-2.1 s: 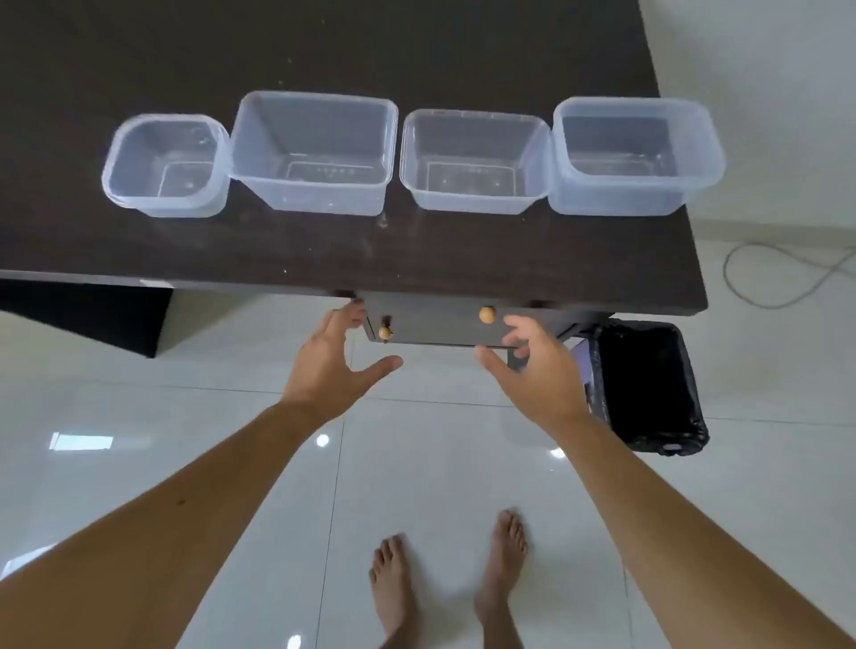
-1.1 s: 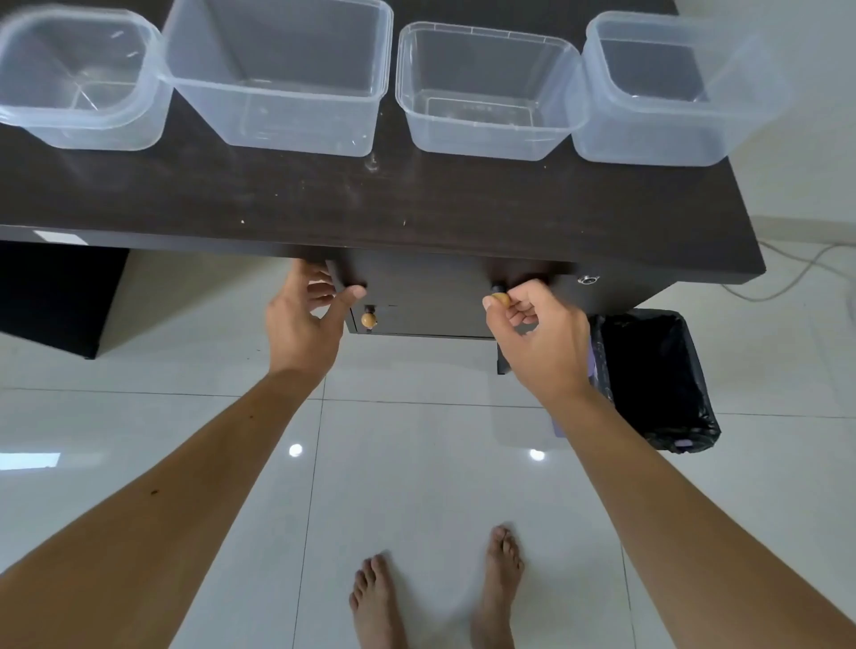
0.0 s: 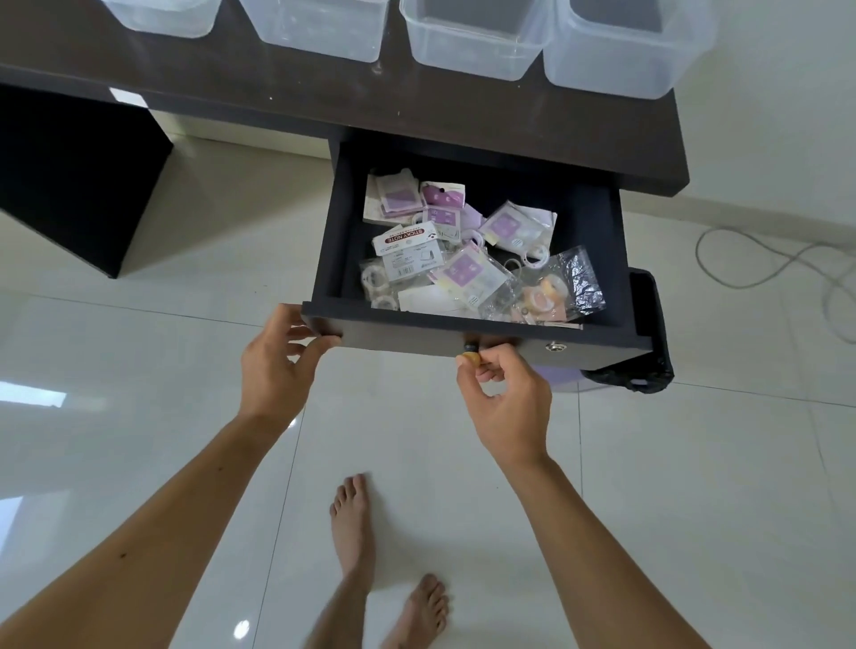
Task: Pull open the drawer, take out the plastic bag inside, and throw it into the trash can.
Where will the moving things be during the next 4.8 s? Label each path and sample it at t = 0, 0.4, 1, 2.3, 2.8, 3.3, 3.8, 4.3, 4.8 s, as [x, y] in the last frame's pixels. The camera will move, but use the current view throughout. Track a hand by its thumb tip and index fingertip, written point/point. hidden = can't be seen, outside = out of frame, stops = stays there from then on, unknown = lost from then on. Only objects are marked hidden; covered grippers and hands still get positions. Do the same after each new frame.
bunch of clear plastic bags with purple labels: [448, 261] [448, 261] [448, 261] [453, 263] [434, 275] [431, 274] [426, 272] [431, 280] [429, 273]
left hand: [334, 335]/[321, 324] [330, 364]/[318, 349] [317, 357]/[294, 338] [420, 264]/[412, 251] [424, 278]/[422, 242] [419, 272]/[430, 253] [410, 265]/[421, 247] [422, 277]/[422, 249] [419, 268]/[424, 241]
right hand: [466, 359]/[477, 368] [465, 388]/[476, 392] [487, 395]/[490, 389] [545, 247]/[541, 244] [474, 267]/[476, 265] [517, 253]/[550, 250] [549, 225]/[552, 223] [478, 285]/[477, 264] [521, 281]/[522, 278]

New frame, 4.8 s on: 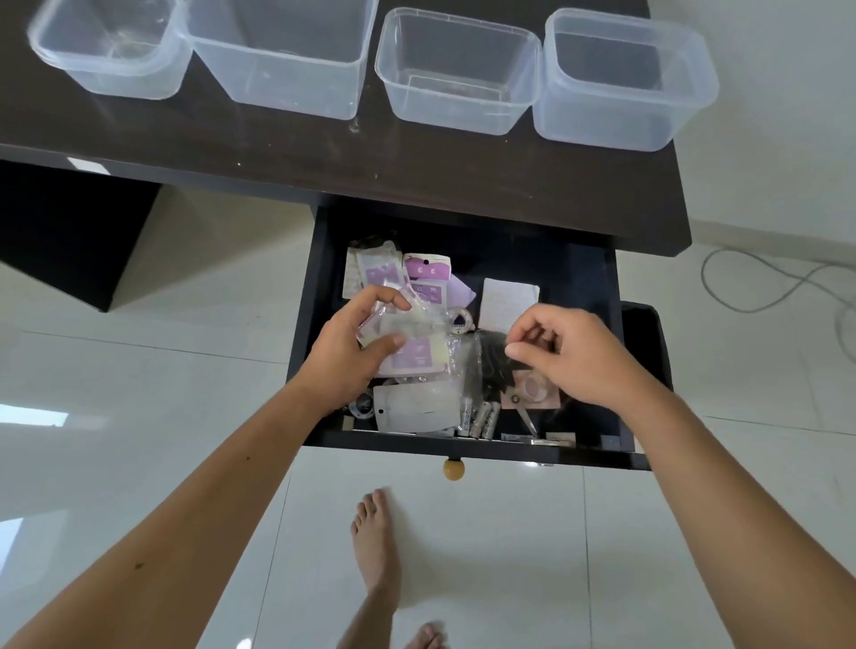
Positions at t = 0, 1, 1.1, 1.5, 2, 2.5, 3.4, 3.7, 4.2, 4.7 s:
bunch of clear plastic bags with purple labels: [412, 341] [360, 339] [358, 338] [352, 336] [354, 324] [317, 357] [324, 353] [320, 357] [309, 360] [311, 362]
left hand: [401, 337]/[406, 311] [360, 336]/[353, 290] [358, 336]/[348, 293] [352, 336]/[342, 287] [345, 323]/[330, 265] [313, 347]/[295, 296] [310, 343]/[293, 303] [309, 347]/[293, 306] [304, 358]/[286, 310] [305, 358]/[285, 311]
right hand: [511, 350]/[511, 348] [429, 303]/[449, 306] [426, 305]/[451, 303] [452, 298]/[458, 302] [409, 330]/[419, 319] [389, 288]/[399, 291] [382, 330]/[386, 328] [355, 347]/[371, 349] [429, 373]/[435, 338] [454, 329]/[455, 328]

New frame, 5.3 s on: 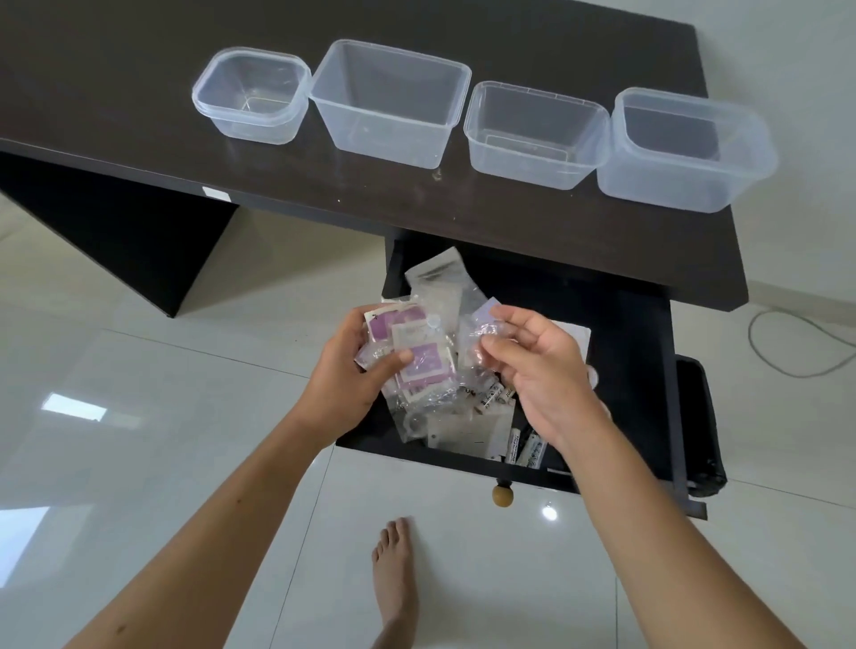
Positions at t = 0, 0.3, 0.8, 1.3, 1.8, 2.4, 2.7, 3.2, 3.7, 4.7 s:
bunch of clear plastic bags with purple labels: [421, 355] [421, 355] [418, 357] [395, 339] [416, 328] [660, 363] [753, 368] [760, 395] [700, 403] [750, 429]
left hand: [408, 352]/[396, 316] [421, 356]/[402, 314] [416, 371]/[401, 317] [388, 356]/[372, 301] [409, 346]/[396, 291] [690, 376]/[683, 326] [782, 378]/[779, 324] [793, 385]/[771, 371] [714, 400]/[683, 389] [727, 365]/[724, 330]
right hand: [485, 344]/[489, 315] [441, 358]/[454, 335] [436, 358]/[445, 338] [483, 422]/[480, 399] [549, 380]/[547, 376] [720, 389]/[717, 364] [807, 394]/[806, 379] [799, 413]/[806, 403] [747, 419]/[757, 408] [778, 389]/[787, 371]

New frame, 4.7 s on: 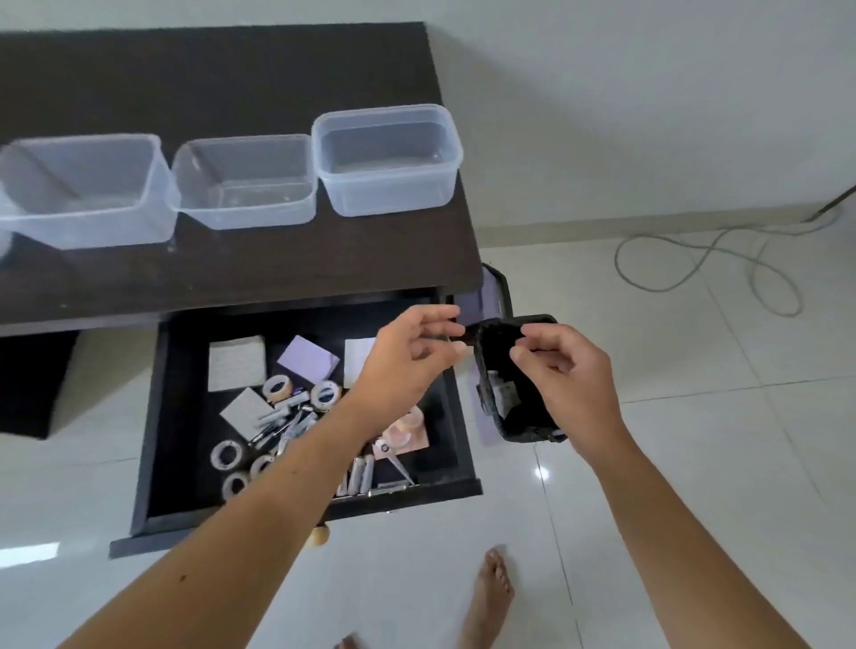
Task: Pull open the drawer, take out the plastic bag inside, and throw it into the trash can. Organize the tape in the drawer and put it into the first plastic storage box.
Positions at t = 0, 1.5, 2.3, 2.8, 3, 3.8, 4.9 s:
bunch of yellowish tape rolls: [301, 392] [294, 391] [274, 387] [263, 384] [255, 387] [260, 458] [237, 483]
bunch of orange and yellow tape rolls: [401, 428] [398, 388] [390, 413] [398, 432] [393, 435] [387, 415] [384, 415]
left hand: [461, 349]/[456, 316] [301, 403]/[298, 374] [285, 398]/[275, 358] [278, 398]/[259, 373] [265, 397]/[256, 359] [268, 505]/[274, 453] [210, 493]/[263, 479]
right hand: [517, 353]/[521, 333] [392, 404]/[387, 372] [373, 428]/[357, 414] [397, 444]/[374, 439] [392, 447]/[370, 434] [375, 434]/[355, 423] [366, 435]/[354, 425]

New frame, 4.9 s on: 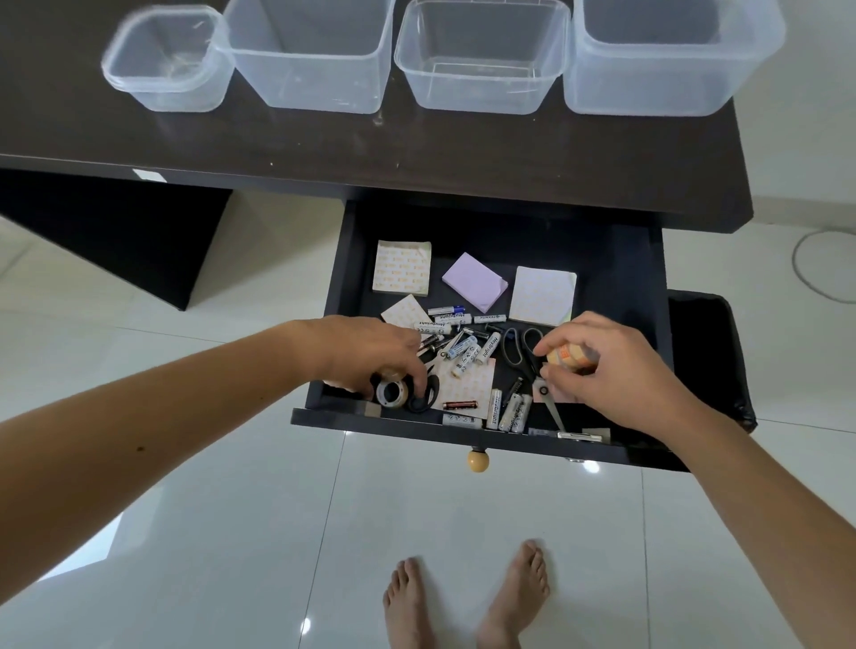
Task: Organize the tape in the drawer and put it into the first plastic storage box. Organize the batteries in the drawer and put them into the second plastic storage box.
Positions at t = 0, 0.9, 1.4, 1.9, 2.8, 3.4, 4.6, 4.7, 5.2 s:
bunch of yellowish tape rolls: [389, 388] [366, 319] [288, 343] [288, 340] [96, 17] [164, 67] stops
bunch of orange and yellow tape rolls: [570, 356] [517, 354] [400, 347] [396, 343] outside [193, 69] stops
left hand: [368, 390]/[421, 390] [382, 345]/[406, 298] [293, 354]/[299, 326] [292, 353]/[299, 318] outside [145, 20]/outside [432, 340]/[442, 309] [433, 338]/[442, 312] [431, 332]/[437, 316]
right hand: [544, 373]/[536, 359] [484, 377]/[472, 359] [380, 373]/[366, 335] [380, 367]/[361, 333] outside [144, 18]/outside [507, 356]/[499, 334] [502, 362]/[496, 340] [480, 363]/[481, 345]

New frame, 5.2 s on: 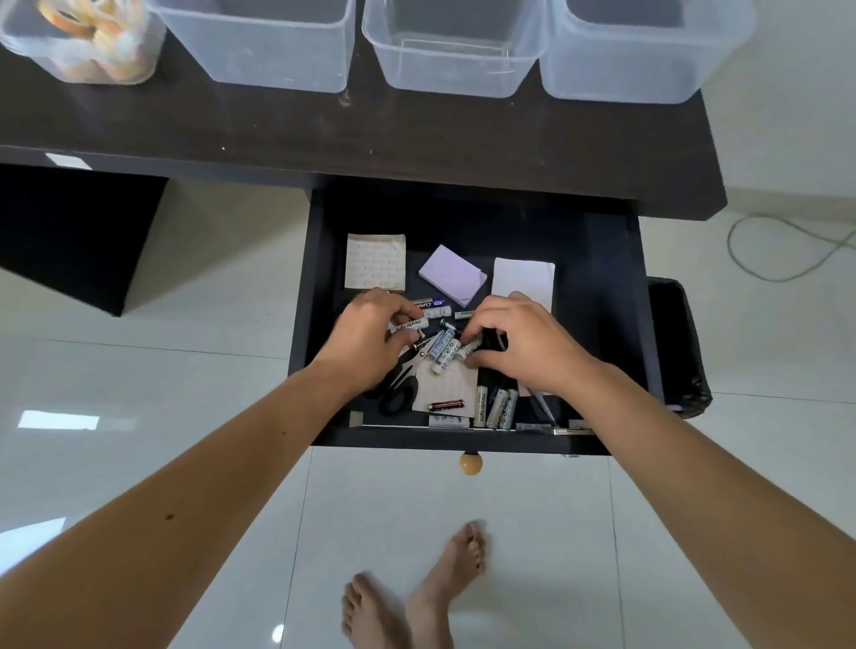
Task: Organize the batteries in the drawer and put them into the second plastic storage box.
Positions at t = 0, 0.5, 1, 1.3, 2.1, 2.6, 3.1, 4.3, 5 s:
handful of white and blue batteries: [409, 324] [411, 309] [412, 303] [415, 321] [442, 343] [414, 314] [427, 336] [422, 311] [418, 323]
handful of silver-white batteries: [461, 349] [477, 326] [468, 356] [486, 335] [507, 317] [488, 312] [483, 326] [495, 310] [488, 308]
left hand: [411, 330]/[416, 313] [402, 305]/[411, 301] [404, 298]/[420, 293] [432, 328]/[431, 311] [455, 348]/[444, 339] [431, 316]/[431, 318] [453, 347]/[441, 327] [422, 309]/[420, 304] [433, 328]/[425, 310]
right hand: [463, 361]/[463, 341] [468, 332]/[456, 317] [457, 381]/[450, 360] [464, 345]/[474, 338] [487, 323]/[479, 320] [464, 322]/[456, 314] [451, 337]/[448, 326] [465, 321]/[474, 314] [461, 316]/[453, 303]

